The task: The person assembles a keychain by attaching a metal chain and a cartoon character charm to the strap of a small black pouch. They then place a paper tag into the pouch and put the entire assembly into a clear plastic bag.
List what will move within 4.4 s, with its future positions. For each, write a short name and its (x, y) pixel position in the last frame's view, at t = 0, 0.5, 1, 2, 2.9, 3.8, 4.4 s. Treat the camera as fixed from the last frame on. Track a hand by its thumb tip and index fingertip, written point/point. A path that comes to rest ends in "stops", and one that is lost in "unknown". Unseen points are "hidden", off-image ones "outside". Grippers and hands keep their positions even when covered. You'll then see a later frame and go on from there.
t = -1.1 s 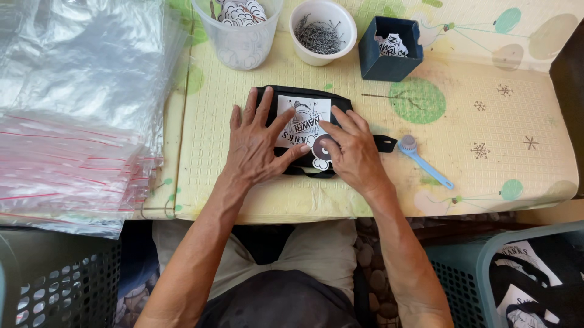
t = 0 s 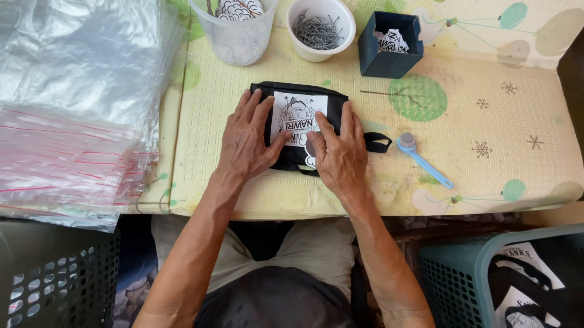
black pouch with paper tag and cartoon charm: (299, 128) (299, 128) (299, 128) (328, 130) (353, 131) (342, 159) (343, 149)
clear plastic bag: hidden hidden hidden (211, 127) (228, 114) (236, 118) (239, 117)
left hand: (291, 133)/(272, 99) (186, 106)/(172, 89) (132, 129)/(120, 126) (246, 95)/(250, 101) (244, 137)/(251, 125) (279, 152)/(286, 131) (278, 155)/(292, 137)
right hand: (309, 133)/(318, 114) (310, 134)/(320, 114) (313, 132)/(325, 111) (342, 144)/(378, 104) (367, 146)/(411, 116) (368, 165)/(382, 118) (365, 147)/(385, 107)

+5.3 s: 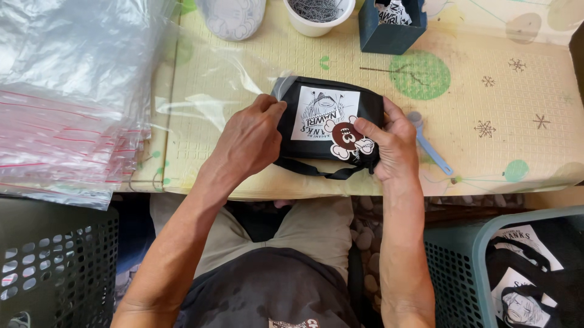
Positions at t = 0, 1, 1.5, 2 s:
black pouch with paper tag and cartoon charm: (328, 123) (312, 126) (314, 122) (322, 119)
left hand: (271, 131)/(283, 108) (297, 104)/(276, 77) (301, 104)/(280, 76) (301, 101)/(290, 69)
right hand: (352, 118)/(375, 94) (329, 130)/(367, 98) (337, 127)/(368, 98) (345, 123)/(374, 92)

